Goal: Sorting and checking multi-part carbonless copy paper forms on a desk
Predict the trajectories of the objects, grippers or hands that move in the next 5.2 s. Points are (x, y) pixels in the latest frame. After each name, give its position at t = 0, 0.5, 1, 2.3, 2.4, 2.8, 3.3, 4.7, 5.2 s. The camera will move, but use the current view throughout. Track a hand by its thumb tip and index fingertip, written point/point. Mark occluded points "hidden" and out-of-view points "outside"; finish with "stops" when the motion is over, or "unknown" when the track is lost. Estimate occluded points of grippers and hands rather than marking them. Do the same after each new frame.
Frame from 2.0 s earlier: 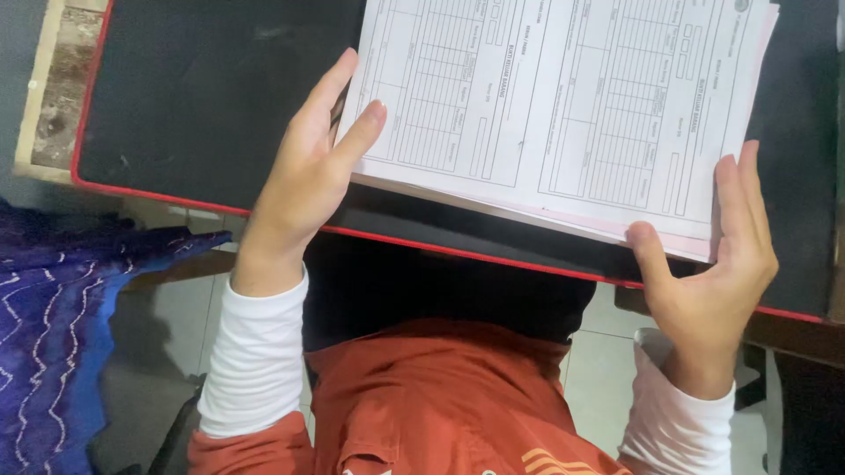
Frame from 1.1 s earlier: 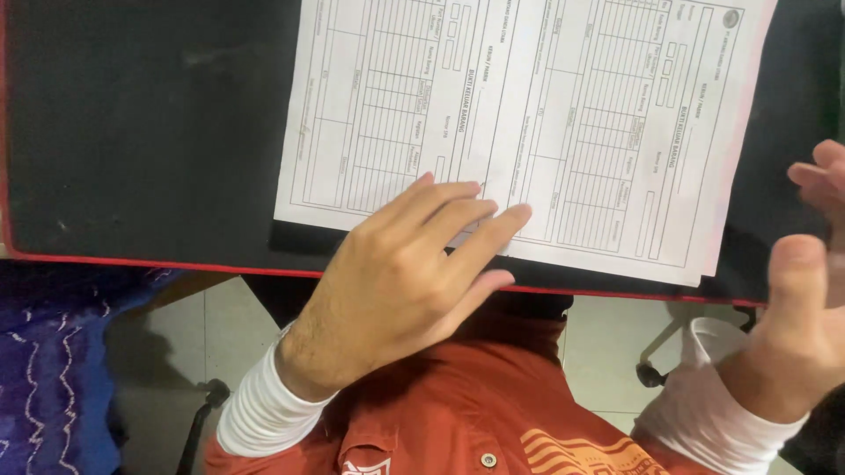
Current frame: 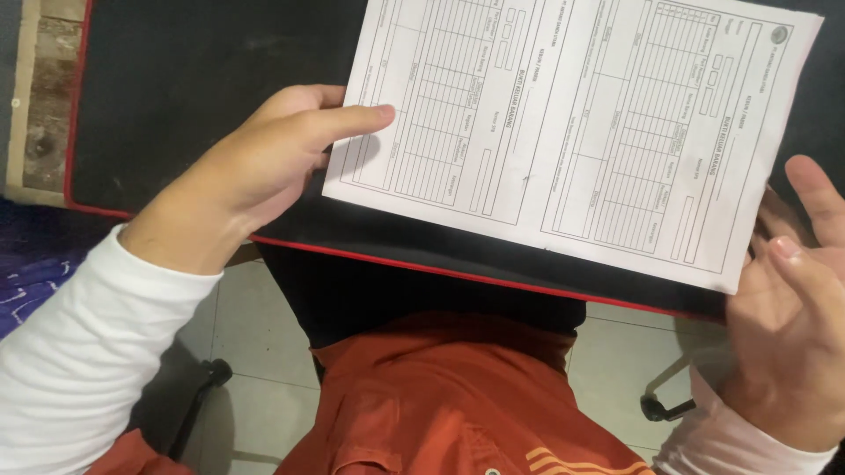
stack of white, pink and yellow carbonless forms: (565, 116) (563, 118) (572, 107) (604, 95) (597, 99) (610, 73) (607, 84) (658, 130) (615, 133)
left hand: (388, 114)/(406, 111) (402, 112)/(409, 93) (407, 118)/(410, 61) (418, 111)/(417, 32) (417, 101)/(414, 23) (413, 117)/(405, 22) (424, 116)/(418, 24) (761, 242)/(828, 172) (691, 283)/(772, 219)
right hand: (772, 246)/(795, 166) (804, 240)/(816, 165) outside (678, 245)/(672, 256) (676, 230)/(685, 205) (697, 235)/(689, 230) (746, 252)/(750, 192) outside outside

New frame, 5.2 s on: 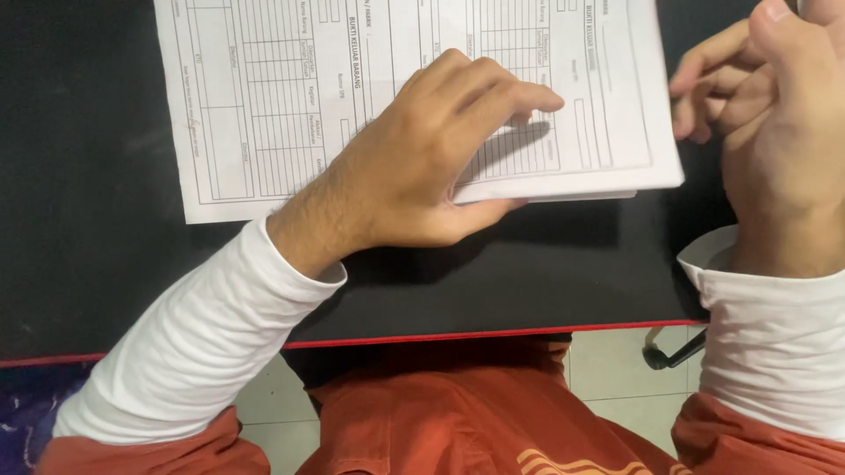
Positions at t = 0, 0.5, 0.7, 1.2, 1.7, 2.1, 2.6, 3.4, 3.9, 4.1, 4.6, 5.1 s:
left hand: (518, 194)/(546, 109) (511, 150)/(519, 70) (541, 192)/(531, 49) (522, 139)/(532, 66) (507, 88)/(493, 86) (503, 89)/(492, 95) (470, 50)/(483, 24) (561, 208)/(537, 4) (488, 142)/outside (510, 166)/outside (482, 88)/(521, 15) (548, 187)/(535, 53)
right hand: (759, 18)/(759, 6) (674, 27)/(593, 25) (723, 2)/outside (594, 53)/outside (590, 55)/outside (572, 59)/outside (728, 9)/outside (645, 60)/(620, 6) (643, 63)/(619, 13) (616, 72)/(625, 22) (633, 65)/outside (638, 100)/outside

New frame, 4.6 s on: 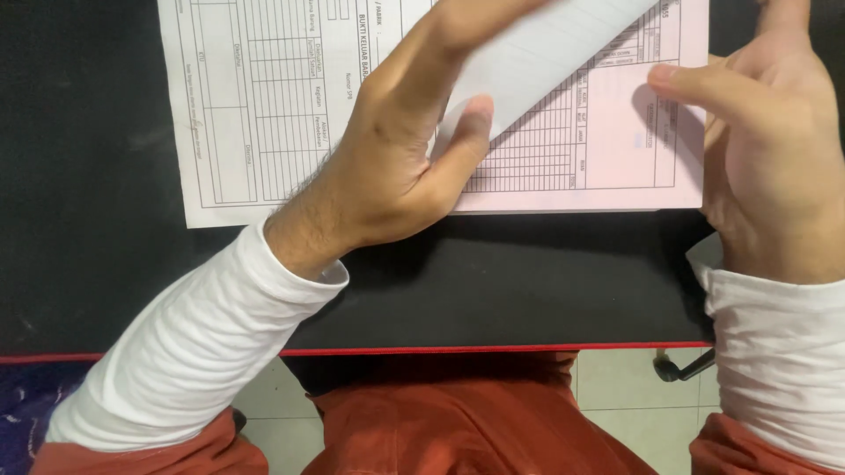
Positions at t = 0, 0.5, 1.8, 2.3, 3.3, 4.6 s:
stack of white, pink and yellow carbonless forms: (420, 69) (416, 67) (420, 59) (425, 59) (429, 53) (434, 52)
left hand: (497, 93)/(543, 13) (566, 201)/(556, 55) (532, 147)/(489, 144) (476, 64)/outside (514, 96)/(502, 85) (519, 106)/(618, 93)
right hand: (661, 69)/outside (668, 108)/outside (744, 5)/(614, 12) (679, 54)/(628, 59) (692, 20)/(650, 80) (687, 79)/outside

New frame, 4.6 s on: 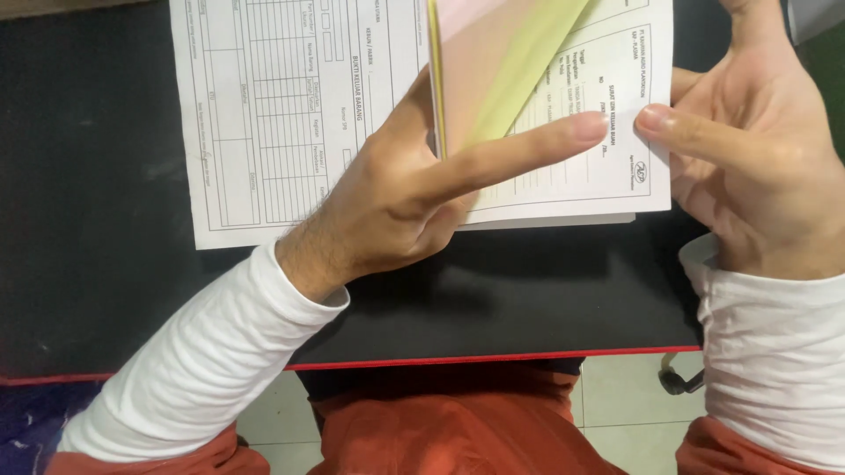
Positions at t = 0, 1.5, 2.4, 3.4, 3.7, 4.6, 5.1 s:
left hand: (492, 135)/(572, 125) (495, 148)/(471, 142) (526, 227)/(500, 43) (457, 122)/(476, 23) (489, 189)/(511, 62) (479, 198)/(520, 92) (529, 226)/(518, 87)
right hand: (638, 110)/outside (616, 135)/(639, 32) (616, 91)/(605, 76) (632, 123)/outside (626, 108)/(685, 1) (618, 112)/(673, 5) (609, 97)/(590, 102)

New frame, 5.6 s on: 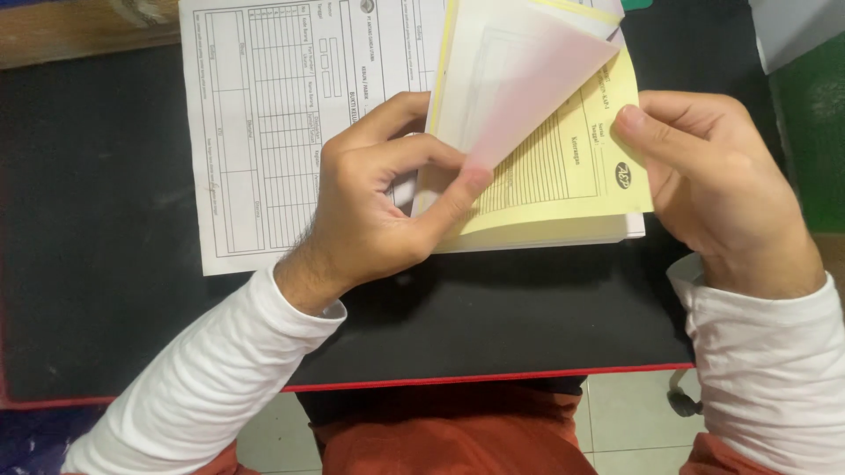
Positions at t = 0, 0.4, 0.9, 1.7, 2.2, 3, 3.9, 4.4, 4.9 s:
left hand: (486, 170)/(463, 176) (482, 173)/(464, 177) (487, 173)/(435, 166) (525, 239)/(505, 120) (453, 150)/(488, 83) (479, 154)/(449, 172) (519, 228)/(477, 112) (521, 233)/(488, 118) (494, 174)/(489, 149)
right hand: (624, 118)/(586, 133) (614, 129)/(585, 140) (606, 128)/(577, 123) (606, 165)/(643, 4) (614, 154)/(634, 40) (616, 165)/(612, 70) (628, 158)/(650, 33) (606, 128)/(617, 160) (617, 121)/(585, 126)

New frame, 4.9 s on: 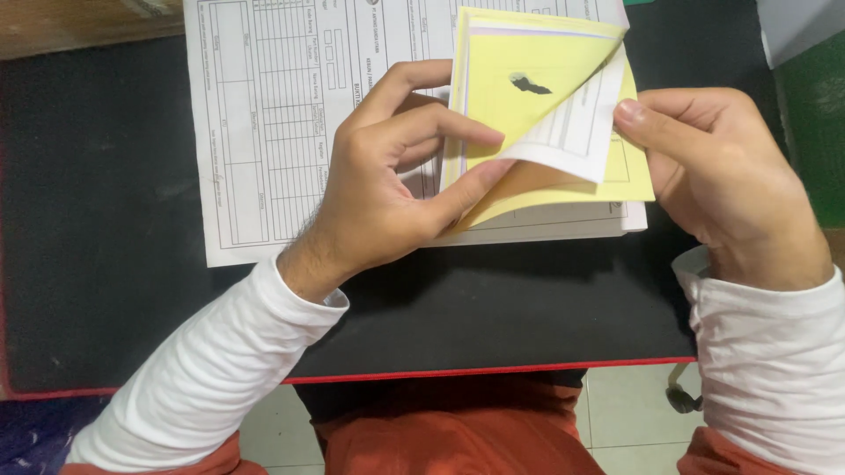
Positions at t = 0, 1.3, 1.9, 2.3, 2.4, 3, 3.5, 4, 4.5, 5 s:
left hand: (498, 164)/(494, 140) (483, 144)/(476, 148) (481, 161)/(448, 163) (450, 118)/(405, 38) (459, 131)/(472, 85) (514, 208)/(515, 121) (522, 229)/(517, 130) (506, 185)/(506, 132) (501, 188)/(514, 122) (496, 172)/(488, 162)
right hand: (620, 113)/(588, 118) (615, 113)/(582, 120) (603, 124)/(594, 143) (609, 108)/(590, 133) (626, 101)/(582, 121) (611, 155)/(640, 33) (613, 110)/(590, 111) (624, 93)/(586, 121) (595, 112)/(577, 122) (635, 79)/(583, 109)

